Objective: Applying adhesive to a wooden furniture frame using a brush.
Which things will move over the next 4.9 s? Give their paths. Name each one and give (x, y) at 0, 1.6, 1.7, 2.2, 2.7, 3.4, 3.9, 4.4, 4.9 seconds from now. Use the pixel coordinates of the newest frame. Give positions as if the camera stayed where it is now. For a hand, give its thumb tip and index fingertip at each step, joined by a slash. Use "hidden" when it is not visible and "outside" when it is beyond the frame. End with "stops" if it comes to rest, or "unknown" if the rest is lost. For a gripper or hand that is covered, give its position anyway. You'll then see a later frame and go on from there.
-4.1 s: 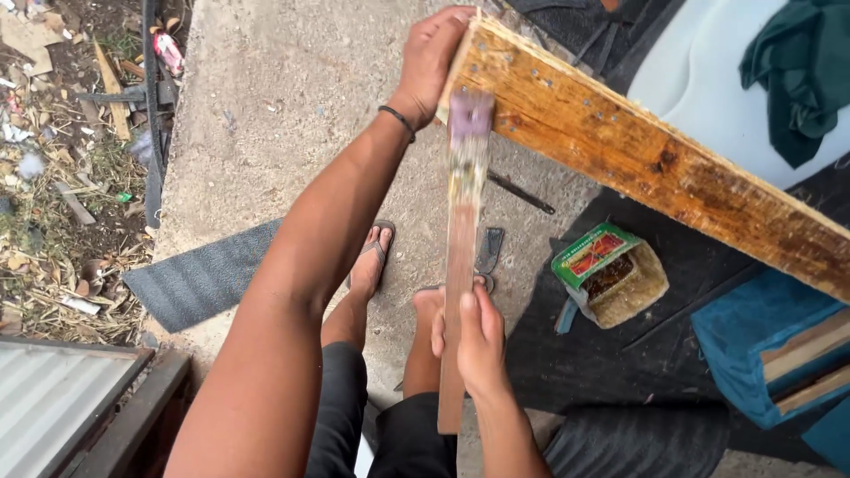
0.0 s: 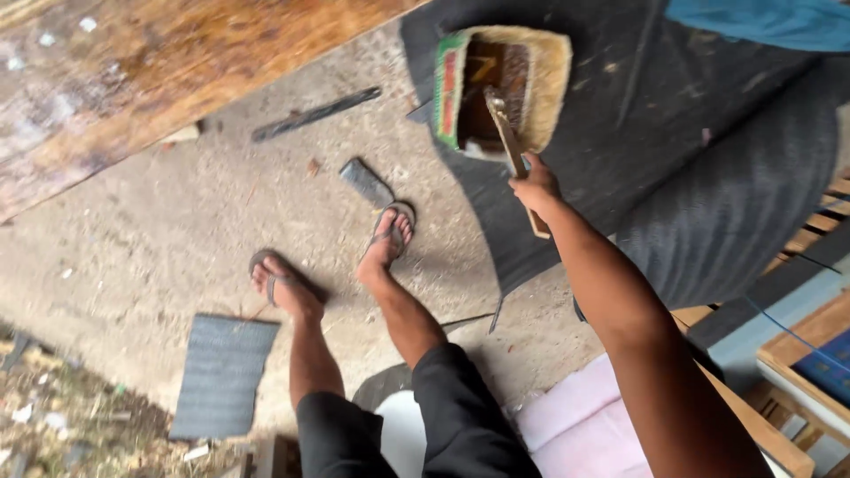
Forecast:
long wooden-handled glue brush: (515, 159) (32, 260) (32, 260) (32, 260) (32, 260) hidden hidden hidden hidden
small dark gray block with blue end: (367, 182) hidden hidden hidden (219, 307) outside outside outside outside
right hand: (510, 187)/(523, 158) (268, 255)/(269, 251) (266, 240)/(267, 237) (147, 227)/(151, 221) (200, 296)/(209, 289) outside outside/(89, 0) (93, 34)/(80, 16) outside

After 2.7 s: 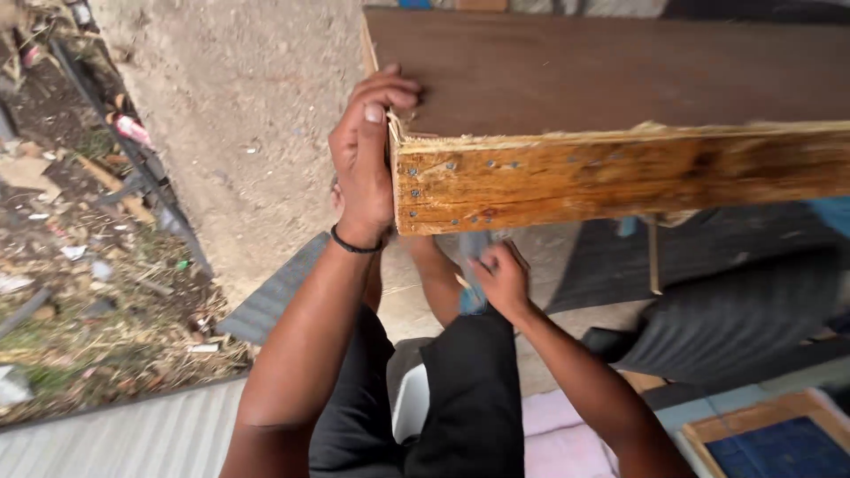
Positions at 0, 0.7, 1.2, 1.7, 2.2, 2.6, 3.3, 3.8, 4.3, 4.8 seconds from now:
wooden furniture frame with brown plywood panel: (618, 119) (556, 28) outside outside outside outside outside outside (506, 16) outside
small dark gray block with blue end: (474, 272) outside outside outside outside outside outside outside outside outside
left hand: (369, 105)/(406, 104) (344, 118)/(378, 131) (357, 113)/(393, 143) (359, 112)/(394, 133) (360, 112)/(394, 136) (356, 108)/(393, 134) (355, 110)/(393, 135) (365, 117)/(403, 146) (364, 142)/(397, 164) (354, 112)/(390, 143)
right hand: (472, 260)/(489, 260) outside outside (464, 3)/outside outside outside outside (526, 3)/outside (518, 18)/outside (520, 5)/outside

